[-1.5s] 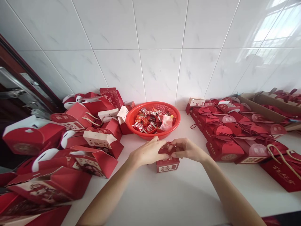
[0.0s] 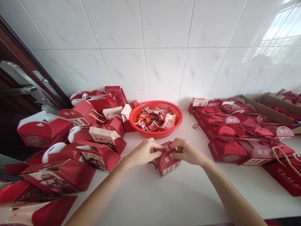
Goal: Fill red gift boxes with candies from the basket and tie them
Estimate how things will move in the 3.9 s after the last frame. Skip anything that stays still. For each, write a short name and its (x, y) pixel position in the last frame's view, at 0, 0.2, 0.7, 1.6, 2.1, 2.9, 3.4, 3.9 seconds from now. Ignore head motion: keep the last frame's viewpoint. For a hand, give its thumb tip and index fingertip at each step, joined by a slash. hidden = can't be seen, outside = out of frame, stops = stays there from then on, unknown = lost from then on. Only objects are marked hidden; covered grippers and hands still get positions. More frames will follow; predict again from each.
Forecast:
dark red gift box with cord handles: (167, 160) (167, 160) (167, 160) (167, 159) (170, 150) (187, 146) (183, 151) (183, 151)
left hand: (162, 153)/(166, 149) (162, 153)/(167, 149) (162, 152)/(166, 149) (155, 155)/(153, 139) (164, 137)/(169, 126) (194, 148)/(184, 129) (181, 147)/(181, 143) (180, 148)/(179, 147)
right hand: (170, 156)/(168, 153) (169, 155)/(170, 156) (169, 156)/(170, 157) (173, 141)/(175, 143) (171, 138)/(176, 141) (185, 126)/(186, 129) (182, 136)/(185, 138) (179, 138)/(179, 141)

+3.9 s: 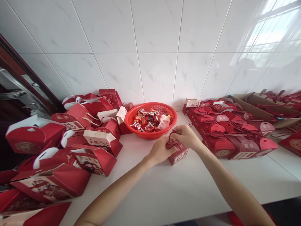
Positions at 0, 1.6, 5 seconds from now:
dark red gift box with cord handles: (177, 149) (179, 142) hidden
left hand: (174, 147)/(173, 146) (182, 150)/(178, 128) (102, 123)/(98, 127)
right hand: (173, 137)/(174, 139) (183, 127)/(183, 131) (166, 155)/(160, 155)

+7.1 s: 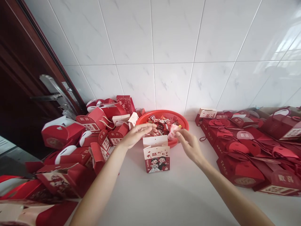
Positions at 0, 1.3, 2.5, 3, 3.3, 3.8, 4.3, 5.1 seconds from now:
handful of wrapped candies: hidden (173, 115) (168, 125) (177, 122) (170, 125) stops
pale pink snack packet: (174, 131) (174, 131) (174, 131) (173, 124) (174, 118) stops
left hand: (153, 128)/(157, 128) (164, 115)/(164, 114) (163, 141)/(166, 138) (156, 123)/(158, 116) unknown
right hand: (176, 132)/(174, 137) (173, 117)/(174, 121) (175, 134)/(166, 131) (177, 123)/(174, 122) (175, 123)/(172, 119) (174, 124)/(172, 122) stops

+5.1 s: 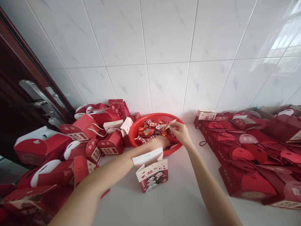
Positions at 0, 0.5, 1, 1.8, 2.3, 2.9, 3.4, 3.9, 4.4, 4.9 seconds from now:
handful of wrapped candies: (168, 131) (168, 132) (165, 130) (168, 131) (168, 131) (165, 129) (168, 128) (169, 126) (175, 127) (175, 126)
left hand: (165, 148)/(165, 151) (161, 142)/(167, 138) (161, 126)/(162, 119) (168, 148)/(167, 147) (159, 146)/(161, 144) (159, 129)/(159, 126) (156, 123)/(157, 123) (163, 129)/(163, 118) (148, 149)/(154, 145) (151, 152)/(149, 148)
right hand: (171, 128)/(169, 128) (171, 128)/(169, 128) (165, 130)/(166, 125) (169, 129)/(168, 126) (169, 130)/(167, 128) (165, 133)/(164, 128) (168, 129)/(169, 127) (168, 124)/(168, 118) (175, 121)/(175, 122) (174, 122)/(175, 122)

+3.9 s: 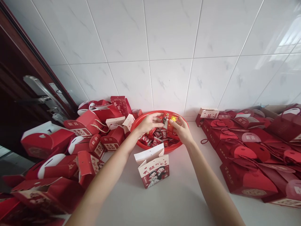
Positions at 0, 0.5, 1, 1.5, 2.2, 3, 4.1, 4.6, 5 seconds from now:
handful of wrapped candies: (171, 123) (176, 124) stops
left hand: (164, 126)/(164, 115) (150, 146)/(155, 141) (152, 149)/(151, 145) (159, 142)/(160, 141) (159, 140)/(159, 136) (167, 124)/(167, 123) (156, 132)/(158, 131) (152, 149)/(153, 146) unknown
right hand: (170, 121)/(170, 115) (176, 118)/(177, 119) (176, 119)/(177, 119) (175, 119)/(177, 120) (175, 119)/(177, 120) (172, 120)/(177, 118) (173, 120)/(176, 118) stops

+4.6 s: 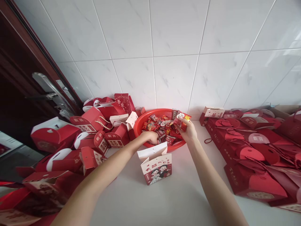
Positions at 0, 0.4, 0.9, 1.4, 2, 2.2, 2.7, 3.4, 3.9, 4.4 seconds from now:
red and cream gift box with cartoon couple: (156, 165) (156, 165) (156, 165) (156, 165) (156, 165) (156, 165) (157, 167) (163, 167) (166, 163) (167, 165)
handful of wrapped candies: (181, 121) (181, 120) (180, 120) (180, 119) (178, 116) (176, 117) (170, 134) (169, 139) (173, 139) (169, 145)
right hand: (179, 118)/(181, 116) (179, 118)/(182, 117) (179, 118)/(182, 117) (178, 117)/(181, 116) (180, 115)/(180, 112) (175, 117)/(176, 114) (173, 142)/(169, 129) (169, 149)/(165, 138) (171, 149)/(166, 140) (169, 153)/(164, 145)

